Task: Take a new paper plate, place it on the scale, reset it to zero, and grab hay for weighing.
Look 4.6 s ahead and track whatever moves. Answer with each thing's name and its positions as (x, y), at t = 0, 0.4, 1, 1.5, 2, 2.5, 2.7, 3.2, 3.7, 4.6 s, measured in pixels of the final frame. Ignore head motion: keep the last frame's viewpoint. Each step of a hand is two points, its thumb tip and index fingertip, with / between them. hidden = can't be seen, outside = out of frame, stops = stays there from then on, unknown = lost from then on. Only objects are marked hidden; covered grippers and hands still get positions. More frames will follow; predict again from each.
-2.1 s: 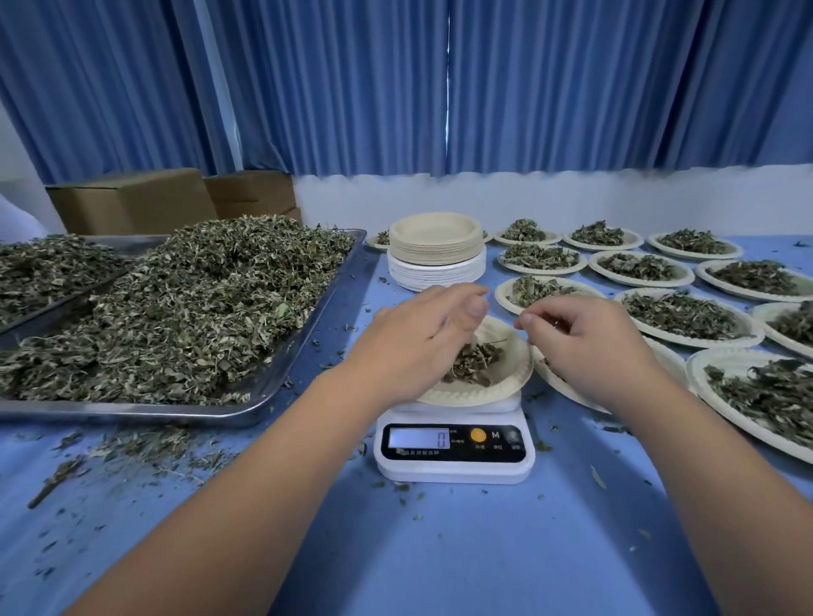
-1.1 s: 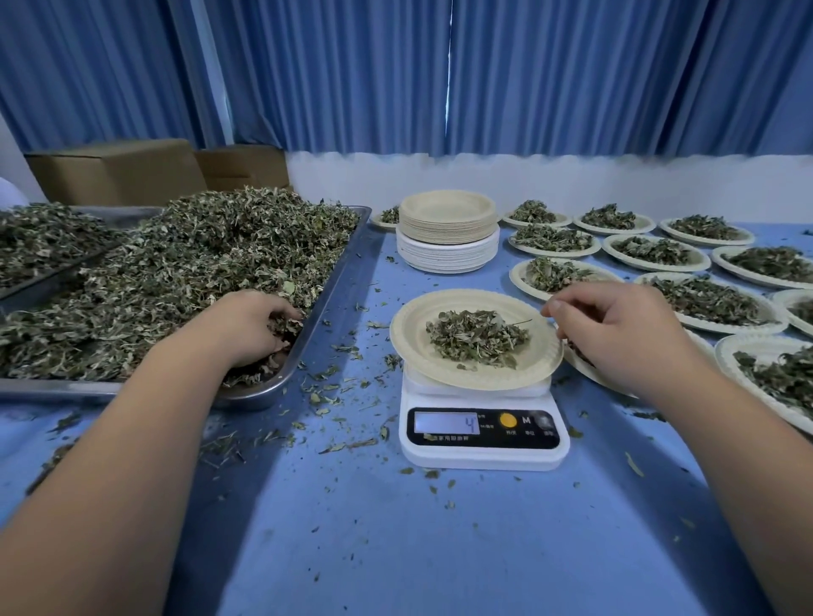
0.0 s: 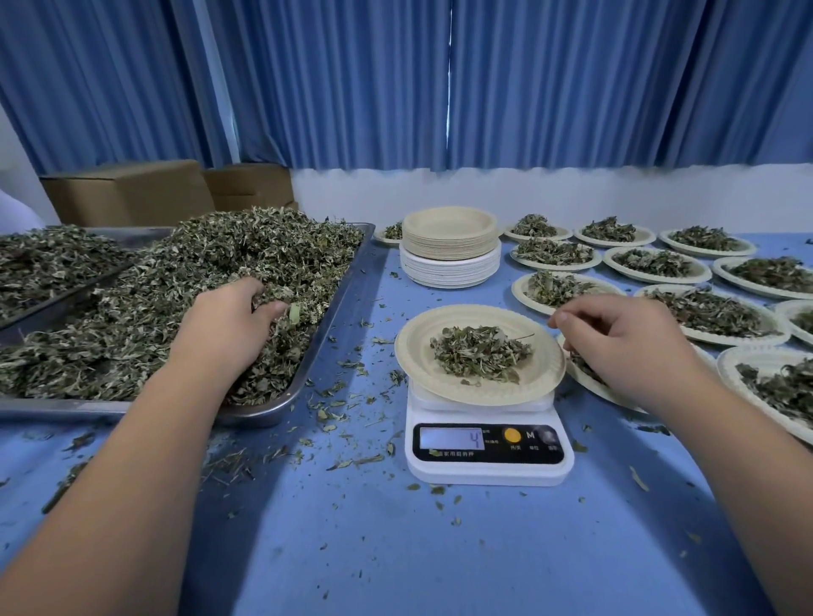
handful of dried hay: (269, 302) (254, 277) (443, 263) (493, 340) (484, 353) stops
left hand: (280, 296)/(256, 284) (267, 262)/(236, 300) (443, 208)/(439, 246) (520, 254)/(509, 283) (424, 258)/(443, 263) (358, 298)/(366, 300) (367, 295)/(377, 296) (411, 294)/(420, 290) (471, 366)/(480, 336) (438, 326)/(457, 328)
right hand: (558, 315)/(549, 332) (561, 315)/(550, 331) (563, 309)/(553, 324) (564, 306)/(556, 322) (564, 306)/(552, 320) (536, 448)/(532, 438) (530, 459)/(503, 442) (525, 456)/(528, 466) (542, 313)/(524, 298) (551, 315)/(536, 318)

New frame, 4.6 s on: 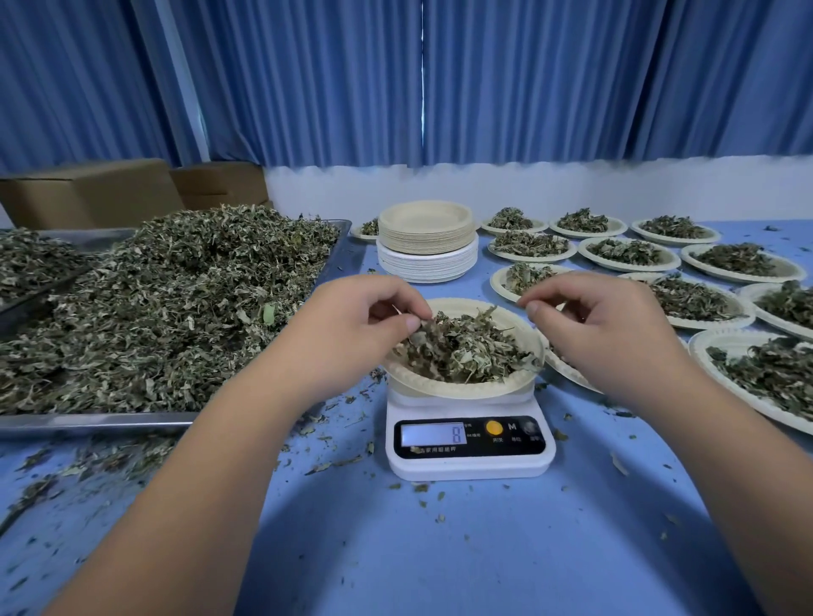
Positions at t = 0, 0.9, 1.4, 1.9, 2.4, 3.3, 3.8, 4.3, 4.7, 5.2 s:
pinch of dried hay: hidden hidden hidden hidden hidden hidden (482, 342) (458, 311) (386, 277) (262, 276)
left hand: (415, 321)/(434, 322) (262, 282)/(257, 263) (404, 312)/(377, 315) (377, 327)/(382, 330) (262, 282)/(282, 290) (496, 352)/(521, 296) (482, 348)/(511, 327) (462, 300)/(477, 286) (378, 268)/(392, 252) (263, 267)/(267, 255)

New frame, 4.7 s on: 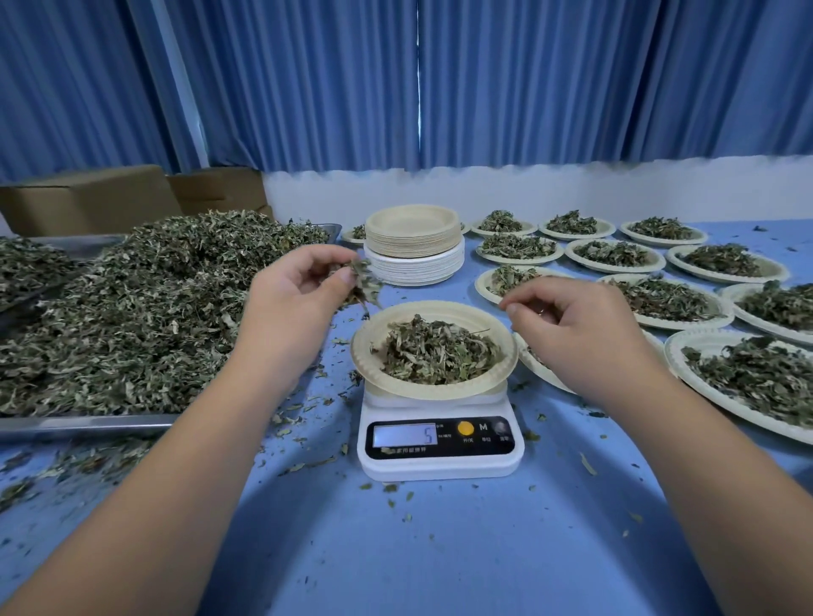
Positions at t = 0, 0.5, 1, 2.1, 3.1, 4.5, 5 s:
pinch of dried hay: (358, 281) (238, 280) (377, 275) hidden hidden hidden hidden
left hand: (351, 272)/(362, 256) (239, 271)/(243, 260) (370, 270)/(379, 250) (310, 312)/(298, 297) (291, 330)/(264, 343) (279, 344)/(248, 359) (236, 337)/(246, 352)

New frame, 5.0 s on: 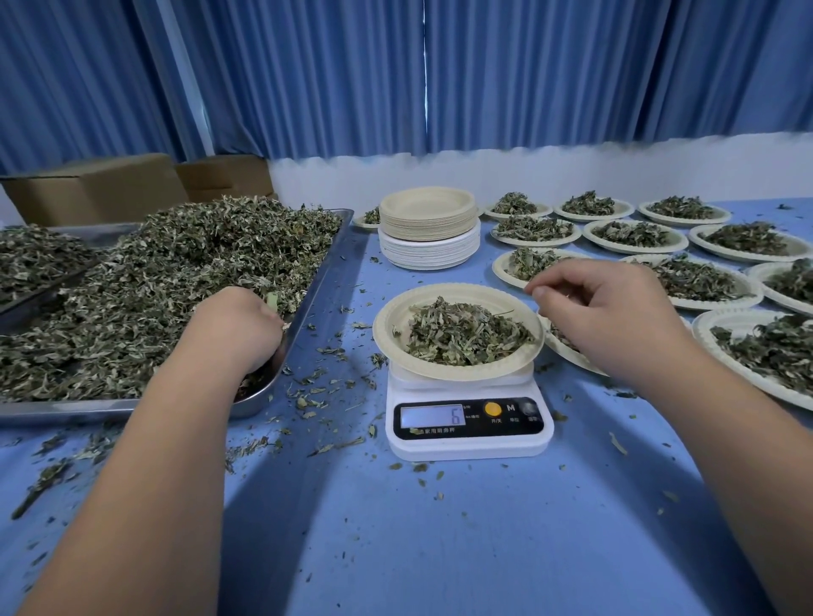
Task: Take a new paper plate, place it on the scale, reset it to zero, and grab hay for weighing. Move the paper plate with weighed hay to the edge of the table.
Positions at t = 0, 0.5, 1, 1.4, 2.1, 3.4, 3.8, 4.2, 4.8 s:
beige paper plate: (459, 331) (459, 331) (459, 331) (459, 331) (459, 331) (483, 314) (531, 295) (584, 203) (669, 144)
pinch of dried hay: hidden (336, 275) (455, 307) (455, 307) (455, 307) hidden hidden hidden hidden
left hand: (259, 321)/(268, 336) (328, 254)/(347, 248) (464, 273)/(465, 252) (324, 297)/(314, 294) (315, 315)/(296, 306) (397, 301)/(401, 279) (425, 297)/(417, 271) (508, 203)/(506, 183) (607, 134)/(598, 128)
right hand: (537, 292)/(522, 296) (536, 286)/(524, 291) (537, 286)/(523, 291) (534, 290)/(519, 295) (534, 291)/(521, 297) (578, 307)/(562, 300) (649, 291)/(637, 295) (678, 191)/(669, 197) (737, 141)/(729, 142)

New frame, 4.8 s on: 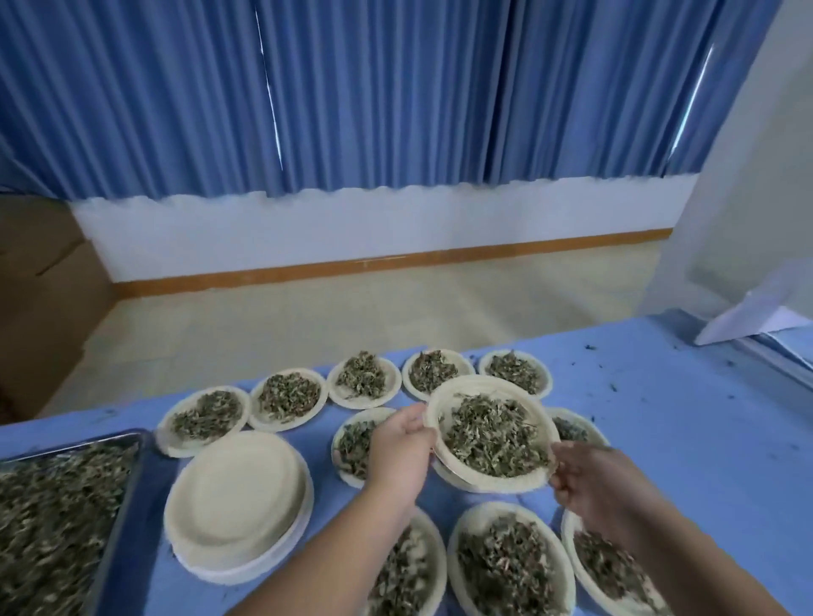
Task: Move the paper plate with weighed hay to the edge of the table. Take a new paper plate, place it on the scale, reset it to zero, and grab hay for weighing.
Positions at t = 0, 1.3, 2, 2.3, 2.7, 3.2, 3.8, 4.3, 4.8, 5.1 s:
beige paper plate: (492, 433) (589, 370) stops
beige paper plate: (236, 494) (236, 494) (236, 494) (236, 494) (236, 494) (236, 494) (236, 494) (224, 498) (220, 495) (216, 511)
left hand: (430, 437)/(424, 407) (503, 392)/(511, 381) (400, 389)/(413, 377) (212, 485)/(228, 467) outside outside outside outside outside outside
right hand: (547, 453)/(540, 456) (608, 390)/(610, 392) (469, 368)/(468, 371) (367, 433)/(362, 440) (354, 609)/outside outside (220, 560)/(239, 524) (232, 548)/(223, 541) (236, 533)/(228, 530) (235, 546)/(230, 548)

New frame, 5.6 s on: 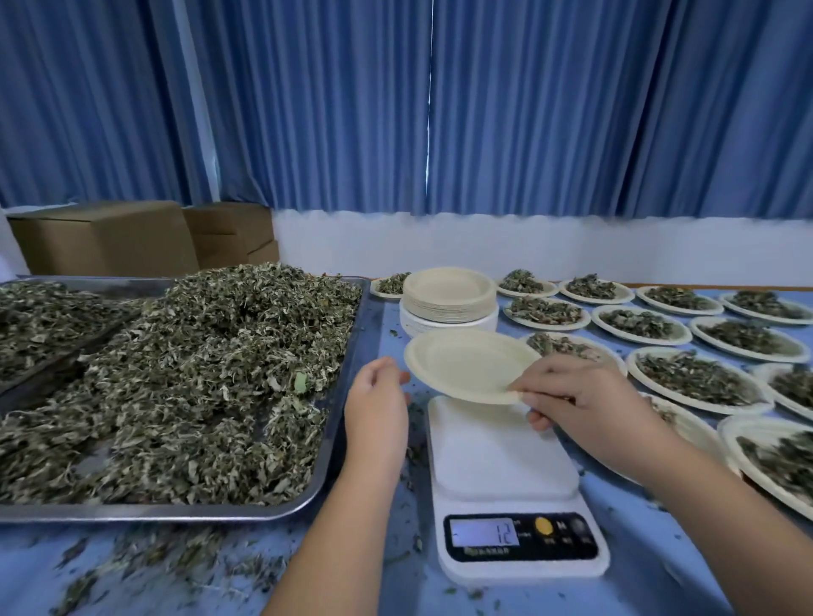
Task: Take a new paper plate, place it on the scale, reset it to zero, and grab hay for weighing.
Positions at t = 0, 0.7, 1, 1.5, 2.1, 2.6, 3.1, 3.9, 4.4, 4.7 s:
beige paper plate: (474, 365) (499, 428) stops
handful of dried hay: hidden hidden hidden hidden hidden hidden (301, 382) (489, 435) stops
left hand: (388, 361)/(398, 355) (411, 388)/(397, 368) (409, 378)/(395, 369) (370, 383)/(347, 371) (360, 421)/(311, 435) (352, 414)/(320, 461) (327, 378)/(296, 421) (545, 368)/(536, 384) (315, 376)/(276, 409) (335, 395)/(288, 431)
right hand: (522, 393)/(508, 395) (582, 452)/(554, 472) (597, 441)/(568, 468) (600, 423)/(582, 444) (604, 423)/(586, 444) (599, 427)/(582, 450) (601, 423)/(583, 444) (602, 419)/(584, 441) (601, 419)/(582, 440) (609, 420)/(588, 439)

